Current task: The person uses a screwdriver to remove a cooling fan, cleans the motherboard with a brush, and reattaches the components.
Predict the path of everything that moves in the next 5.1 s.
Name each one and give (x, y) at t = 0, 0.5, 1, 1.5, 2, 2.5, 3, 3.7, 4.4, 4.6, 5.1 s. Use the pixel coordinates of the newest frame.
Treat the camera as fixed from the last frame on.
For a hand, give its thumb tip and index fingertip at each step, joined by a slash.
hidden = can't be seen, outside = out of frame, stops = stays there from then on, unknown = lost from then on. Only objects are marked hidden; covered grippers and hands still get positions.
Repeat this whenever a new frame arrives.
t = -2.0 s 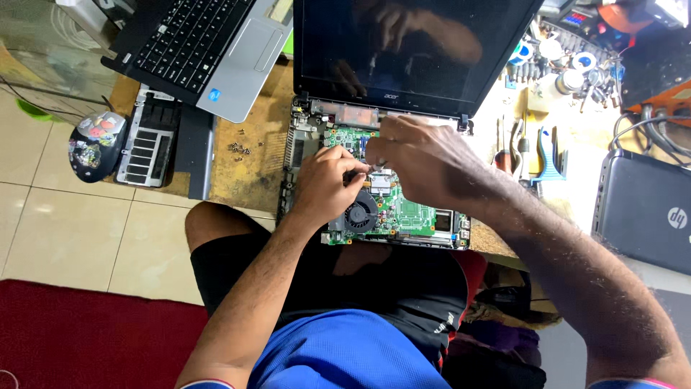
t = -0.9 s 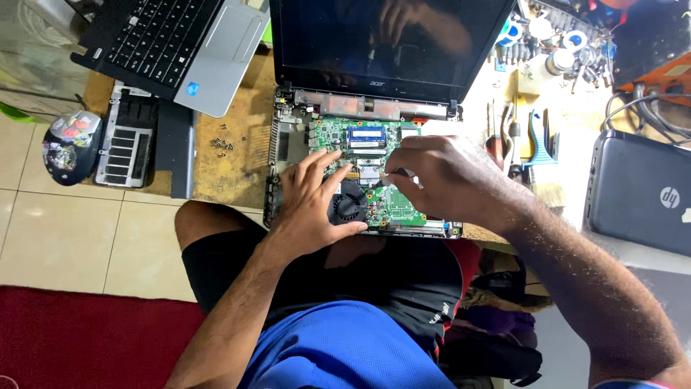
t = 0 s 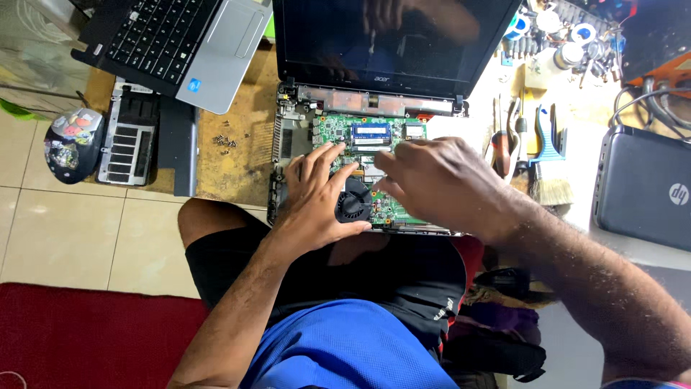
black and silver screwdriver: (377, 186) (374, 183) (374, 183) (381, 184) (385, 185) (398, 207) (389, 215) hidden hidden hidden (414, 212)
right hand: (391, 183)/(387, 175) (399, 186)/(393, 186) (415, 174)/(382, 177) (415, 174)/(389, 176) (401, 178)/(390, 178) (399, 211)/(398, 203) (390, 220)/(407, 215) (387, 226)/(382, 203) (393, 224)/(389, 206) (405, 214)/(387, 210) (398, 225)/(390, 209)

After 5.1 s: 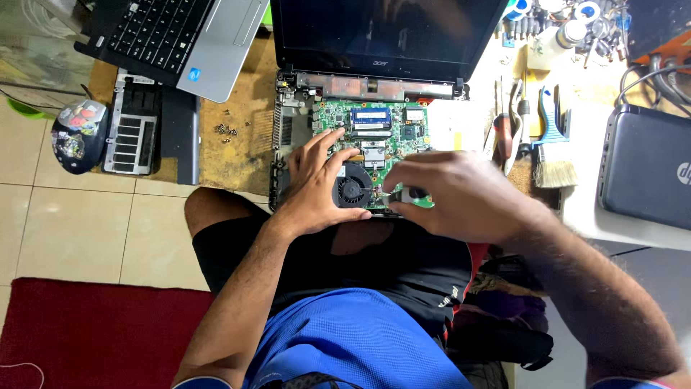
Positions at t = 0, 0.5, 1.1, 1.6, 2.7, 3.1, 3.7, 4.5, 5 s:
black cooling fan with copper heat pipe: (351, 187) (351, 187) (352, 186) (333, 166) (168, 105) (163, 112) stops
black and silver screwdriver: (411, 192) (429, 203) (424, 204) (409, 200) (406, 193) (410, 182) (499, 126) (431, 167) (280, 172)
left hand: (373, 217)/(357, 153) (374, 217)/(356, 153) (375, 217)/(356, 155) (360, 193)/(330, 129) (203, 108)/(141, 83) (338, 165)/(331, 144) (331, 153)/(326, 138) (336, 170)/(329, 151) (281, 172)/(277, 163)
right hand: (395, 205)/(387, 190) (395, 207)/(382, 198) (390, 195)/(384, 194) (401, 200)/(390, 186) (394, 198)/(391, 192) (403, 184)/(390, 178) (489, 130)/(514, 81) (414, 171)/(412, 146) (403, 131)/(395, 123)

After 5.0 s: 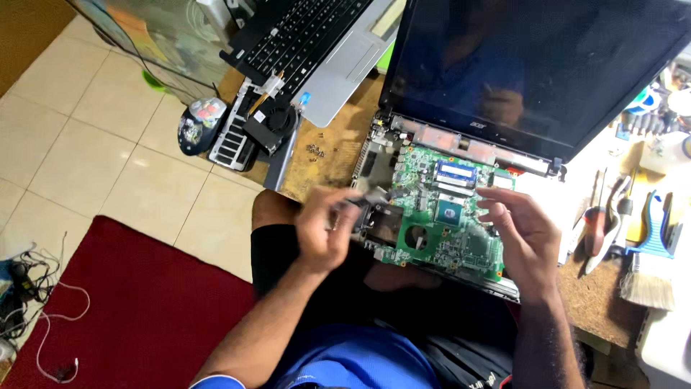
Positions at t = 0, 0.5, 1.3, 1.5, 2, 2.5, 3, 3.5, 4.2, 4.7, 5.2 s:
black and silver screwdriver: (354, 203) (309, 184) (323, 185) (322, 183) (323, 178) (313, 179) stops
blue-handled paintbrush: (651, 251) (651, 251) (651, 251) (651, 251) (651, 251) (651, 251) (661, 240) (408, 235) (495, 125) (510, 187) (534, 222)
left hand: (358, 206)/(357, 196) (298, 187)/(290, 182) (321, 195)/(315, 185) (318, 188)/(315, 178) (324, 187)/(316, 169) (432, 224)/(434, 191) (404, 200)/(405, 179) (381, 198)/(396, 167) (383, 199)/(388, 167) (388, 199)/(396, 165) (387, 203)/(394, 170)
right hand: (491, 203)/(483, 190) (479, 216)/(482, 204) (481, 219)/(483, 209) (481, 219)/(483, 208) (484, 219)/(487, 208) (529, 215)/(536, 204) (652, 238)/(674, 247) (408, 237)/(405, 228) (489, 130)/(491, 128) (514, 193)/(520, 180) (527, 219)/(529, 216)

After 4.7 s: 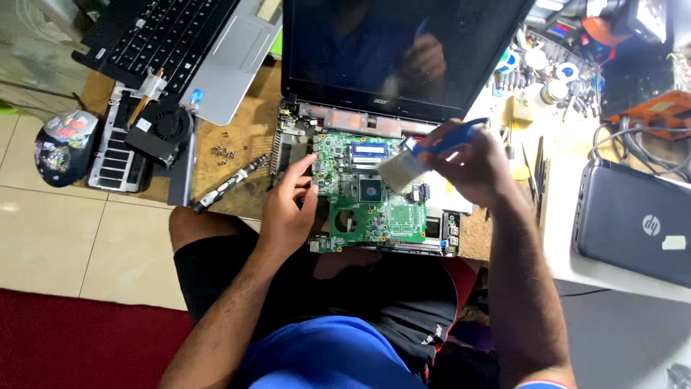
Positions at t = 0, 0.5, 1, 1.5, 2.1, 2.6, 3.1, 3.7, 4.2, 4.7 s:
blue-handled paintbrush: (421, 152) (445, 180) (361, 239) (431, 162) (361, 136) (414, 119) (432, 135) (496, 120) (531, 169) (533, 175)
right hand: (425, 158)/(428, 145) (440, 179)/(440, 176) (365, 243)/(363, 234) (432, 164)/(436, 155) (359, 137)/(360, 133) (409, 124)/(412, 114) (438, 131)/(442, 121) (511, 108)/(545, 72) (524, 170)/(538, 153) (414, 180)/(415, 172)

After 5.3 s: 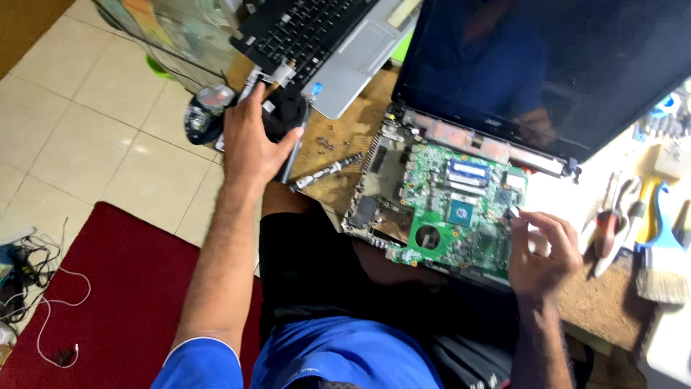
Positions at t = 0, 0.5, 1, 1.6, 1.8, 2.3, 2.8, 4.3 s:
black cooling fan with copper heat pipe: (283, 111) (401, 191) (433, 228) (434, 231) (433, 232) (433, 232) (437, 231) (438, 235)
black and silver screwdriver: (327, 171) (327, 171) (327, 171) (327, 171) (327, 171) (327, 171) (327, 171) (505, 168)
left hand: (297, 129)/(258, 83) (398, 222)/(388, 154) (423, 253)/(439, 203) (424, 256)/(439, 214) (423, 256)/(438, 214) (423, 258)/(437, 216) (463, 254)/(471, 217) (459, 249)/(465, 216)
right hand: (522, 216)/(523, 217) (513, 215)/(518, 211) (488, 222)/(491, 201) (487, 223)/(487, 212) (486, 223)/(485, 212) (489, 221)/(484, 214) (485, 223)/(487, 211) (487, 186)/(534, 132)

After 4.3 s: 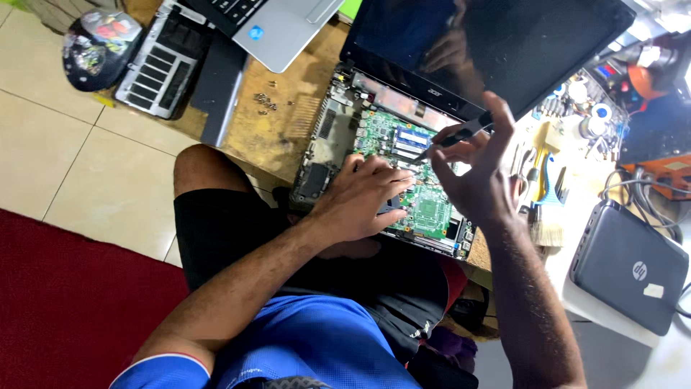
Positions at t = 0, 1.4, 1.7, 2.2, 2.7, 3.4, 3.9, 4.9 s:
black and silver screwdriver: (456, 135) (422, 147) (416, 158) (427, 162) (427, 156) (420, 148) (421, 152) (418, 158)
right hand: (433, 154)/(484, 101) (421, 156)/(425, 151) (429, 161)/(433, 160) (434, 165)/(424, 153) (428, 158)/(414, 136) (414, 156)/(414, 135) (417, 158)/(417, 144) (413, 168)/(412, 141)

